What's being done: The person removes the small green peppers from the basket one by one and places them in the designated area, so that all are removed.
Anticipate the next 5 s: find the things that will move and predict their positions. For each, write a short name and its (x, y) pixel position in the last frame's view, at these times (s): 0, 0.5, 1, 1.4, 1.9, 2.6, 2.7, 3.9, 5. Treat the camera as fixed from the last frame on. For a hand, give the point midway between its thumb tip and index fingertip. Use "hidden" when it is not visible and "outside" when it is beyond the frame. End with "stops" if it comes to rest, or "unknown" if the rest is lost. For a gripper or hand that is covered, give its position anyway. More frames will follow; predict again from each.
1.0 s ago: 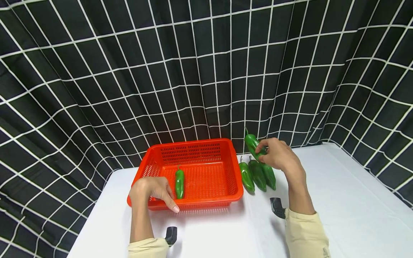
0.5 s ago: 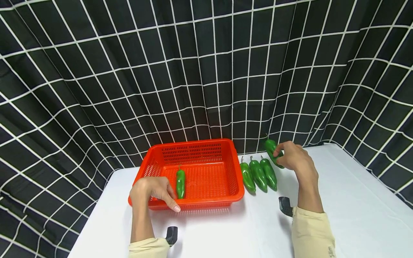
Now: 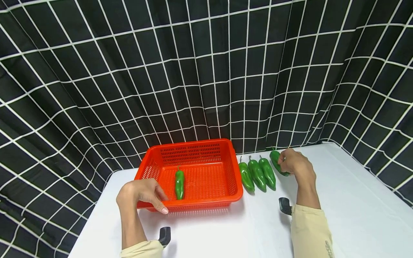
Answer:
right hand: (288, 169) (288, 173) (287, 174) (288, 175) (287, 175) (288, 171) (288, 170) (211, 165) (181, 192)

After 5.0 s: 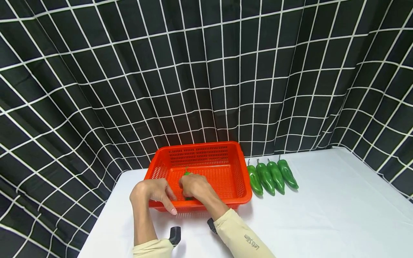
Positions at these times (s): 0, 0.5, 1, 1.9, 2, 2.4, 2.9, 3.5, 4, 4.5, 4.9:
small green pepper: (188, 186) hidden hidden (201, 176) (201, 176) (214, 169) (239, 158) (271, 152) (294, 159) (297, 170) (296, 171)
right hand: (190, 193) (193, 192) (194, 193) (202, 184) (204, 183) (217, 174) (242, 163) (274, 157) (299, 161) (304, 171) (305, 173)

